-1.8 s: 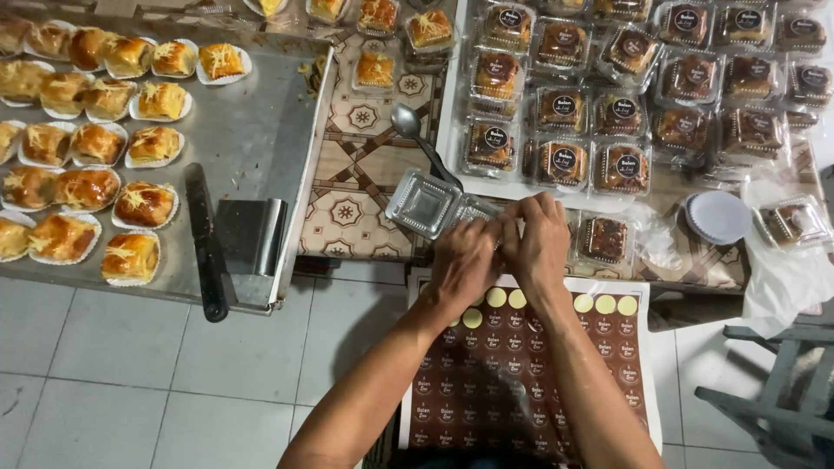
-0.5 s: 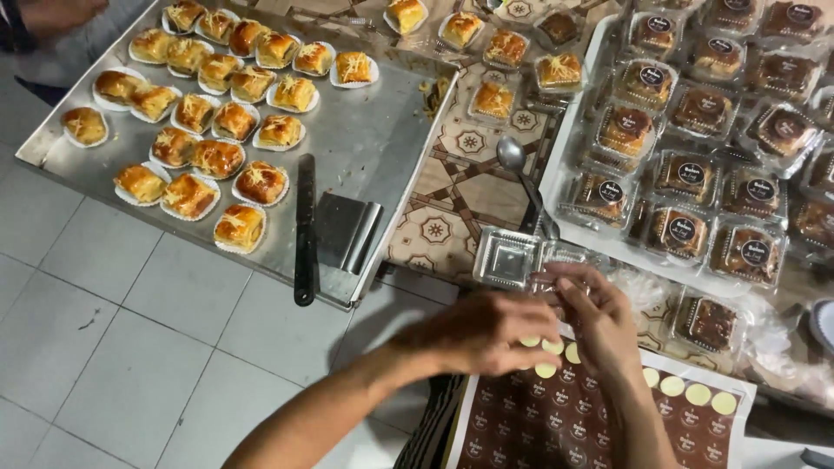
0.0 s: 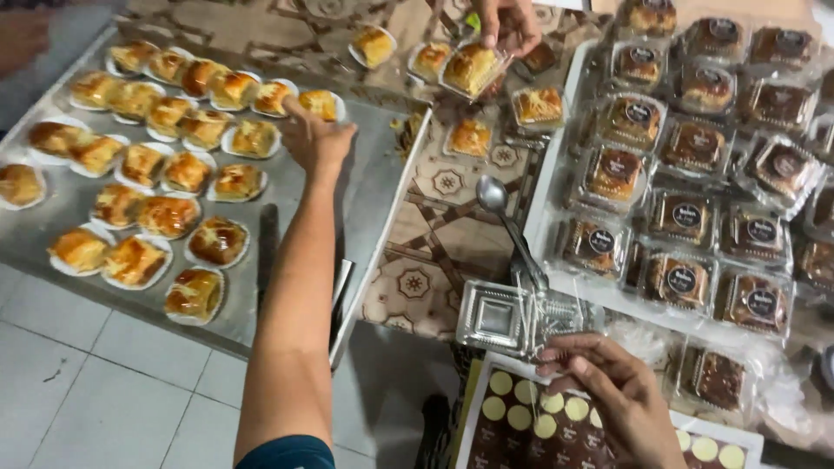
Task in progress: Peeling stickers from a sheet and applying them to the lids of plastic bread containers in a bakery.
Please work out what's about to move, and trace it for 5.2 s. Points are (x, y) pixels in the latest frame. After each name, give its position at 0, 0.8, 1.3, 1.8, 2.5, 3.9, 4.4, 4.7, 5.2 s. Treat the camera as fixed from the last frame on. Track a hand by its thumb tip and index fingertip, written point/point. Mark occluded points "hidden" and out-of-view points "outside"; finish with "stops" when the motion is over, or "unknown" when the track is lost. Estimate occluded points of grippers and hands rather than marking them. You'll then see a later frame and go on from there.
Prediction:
clear plastic clamshell container: (547, 341) (554, 359) (548, 352) (562, 385) (553, 423) (341, 23) (363, 29) (364, 40) (364, 40)
cheese-topped pastry in paper cup: (318, 106) (311, 119) (465, 294) (566, 412) (570, 442) (354, 18) (372, 27) (367, 38) (367, 38)
left hand: (352, 125)/(291, 101) (312, 132)/(267, 102) (460, 328)/(416, 252) (534, 438)/(560, 379) (540, 375)/(547, 347) (313, 35)/(310, 44) (341, 17)/(353, 24) (373, 27)/(369, 35) (423, 337)/(429, 313)
right hand: (570, 363)/(549, 346) (598, 343)/(576, 325) (582, 353)/(552, 333) (612, 376)/(577, 348) (595, 383)/(562, 361) unknown

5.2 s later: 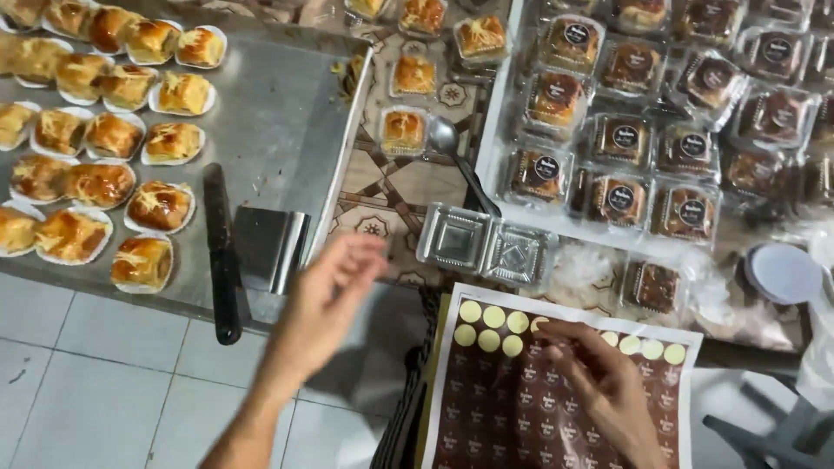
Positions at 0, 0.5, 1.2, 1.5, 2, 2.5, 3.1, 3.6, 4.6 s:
sheet of round brown stickers: (554, 404) (529, 425) (530, 417) stops
clear plastic clamshell container: hidden hidden (511, 259) (517, 249) (529, 261) (525, 262) (521, 274) (508, 260) (481, 272)
left hand: (376, 268)/(381, 246) (420, 371)/(407, 322) (502, 293)/(507, 275) (550, 298)/(541, 279) (538, 293)/(531, 282) (524, 287)/(526, 286) (531, 281)/(527, 286) (502, 260)/(507, 264) (486, 366)/(473, 341)
right hand: (547, 350)/(535, 333) (492, 396)/(481, 356) (538, 318)/(552, 283) (557, 312)/(558, 271) (563, 302)/(559, 274) (551, 298)/(553, 271) (533, 303)/(536, 277) (517, 304)/(510, 281) (516, 302)/(511, 271)

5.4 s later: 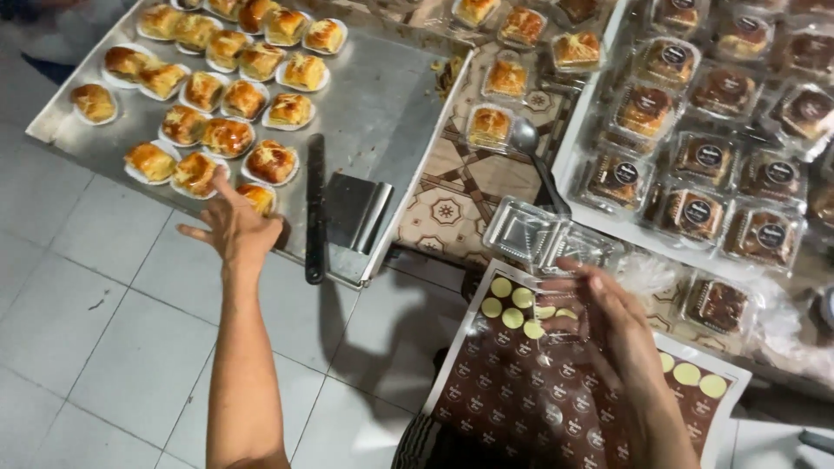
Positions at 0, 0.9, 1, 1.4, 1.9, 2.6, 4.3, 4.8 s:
clear plastic clamshell container: (563, 297) (561, 317) (560, 317) (556, 288) (557, 317) (493, 220) outside outside
cheese-topped pastry in paper cup: (254, 199) (265, 188) (359, 213) (573, 323) (570, 335) (510, 226) outside outside
left hand: (274, 224)/(220, 173) (289, 217)/(228, 151) (374, 248)/(328, 168) (554, 349)/(597, 278) (545, 274)/(538, 251) (465, 196)/(494, 183) outside (508, 46)/outside
right hand: (593, 278)/(559, 265) (605, 279)/(559, 267) (603, 277)/(554, 266) (614, 277)/(557, 265) (625, 284)/(559, 277) (626, 282)/(573, 266) unknown

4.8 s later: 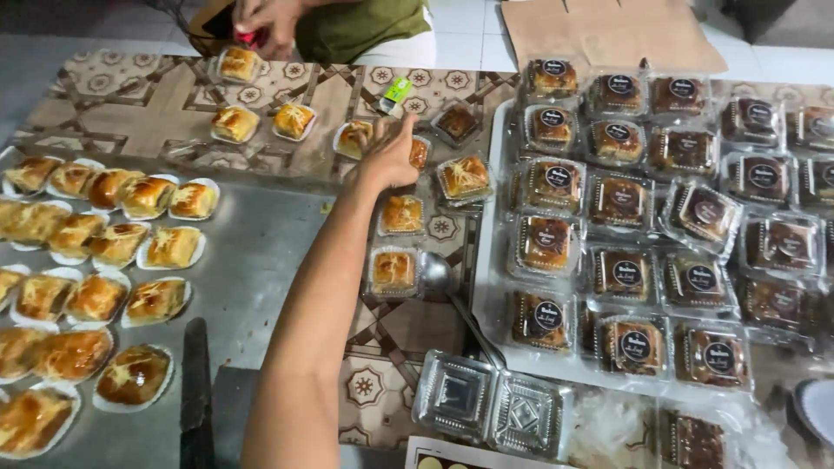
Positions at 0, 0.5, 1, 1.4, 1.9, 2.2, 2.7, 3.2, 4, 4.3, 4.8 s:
sheet of round brown stickers: (489, 461) (489, 461) (489, 461) (489, 461) outside outside outside outside outside outside outside
clear box with golden pastry: (413, 152) (403, 145) (494, 440) outside outside stops
left hand: (396, 177)/(418, 118) (401, 169)/(401, 114) outside/(515, 369) outside outside outside outside outside outside outside outside/(417, 466)

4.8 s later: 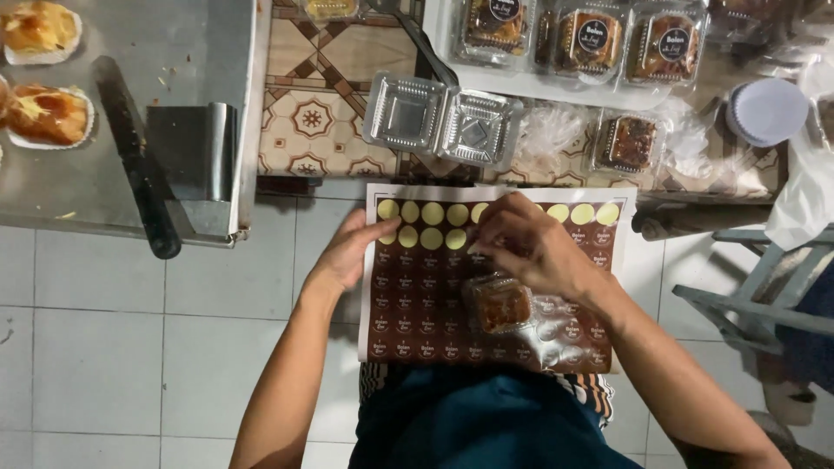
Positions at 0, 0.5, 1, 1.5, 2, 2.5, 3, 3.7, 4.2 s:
clear box with golden pastry: (499, 304) (499, 304) (514, 295) (520, 294) (516, 295) (519, 290) (528, 266) outside outside
round brown label sticker: (477, 246) (536, 263) (541, 273) (534, 292) (532, 282) (530, 273) (528, 263) outside outside
left hand: (390, 225)/(379, 206) (461, 310)/(459, 287) (481, 308)/(475, 300) (486, 314)/(477, 311) (489, 315)/(484, 308) (488, 312)/(478, 310) (492, 297)/(489, 295) (462, 279)/(469, 276) (458, 279)/(462, 274)
right hand: (486, 250)/(481, 248) (547, 277)/(546, 258) (557, 276)/(547, 262) (539, 285)/(528, 278) (521, 287)/(514, 281) (515, 285)/(518, 250) (549, 271)/(540, 233) outside (605, 64)/(610, 51)

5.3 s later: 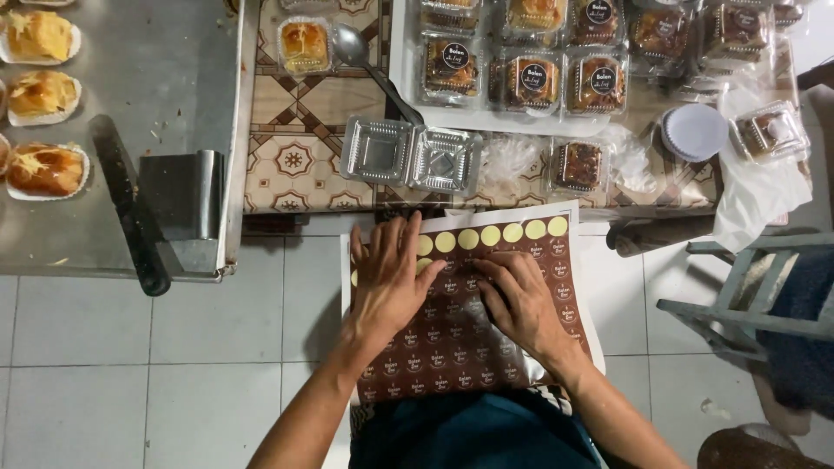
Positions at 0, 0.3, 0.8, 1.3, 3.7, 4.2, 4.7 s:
sheet of round brown stickers: (467, 306) (466, 319) (467, 334) (462, 325) hidden (467, 295) (467, 295)
clear box with dark brown pastry: hidden hidden hidden hidden outside outside (496, 171)
round brown label sticker: (450, 266) (450, 266) (455, 283) (452, 280) hidden (489, 244) (538, 182)
left hand: (442, 262)/(416, 220) (438, 261)/(431, 249) (446, 262)/(455, 229) (440, 261)/(451, 231) outside (366, 22)/(373, 34) (475, 215)/(468, 193)
right hand: (479, 282)/(475, 265) (469, 286)/(461, 268) (459, 288)/(451, 278) (460, 287)/(450, 278) unknown

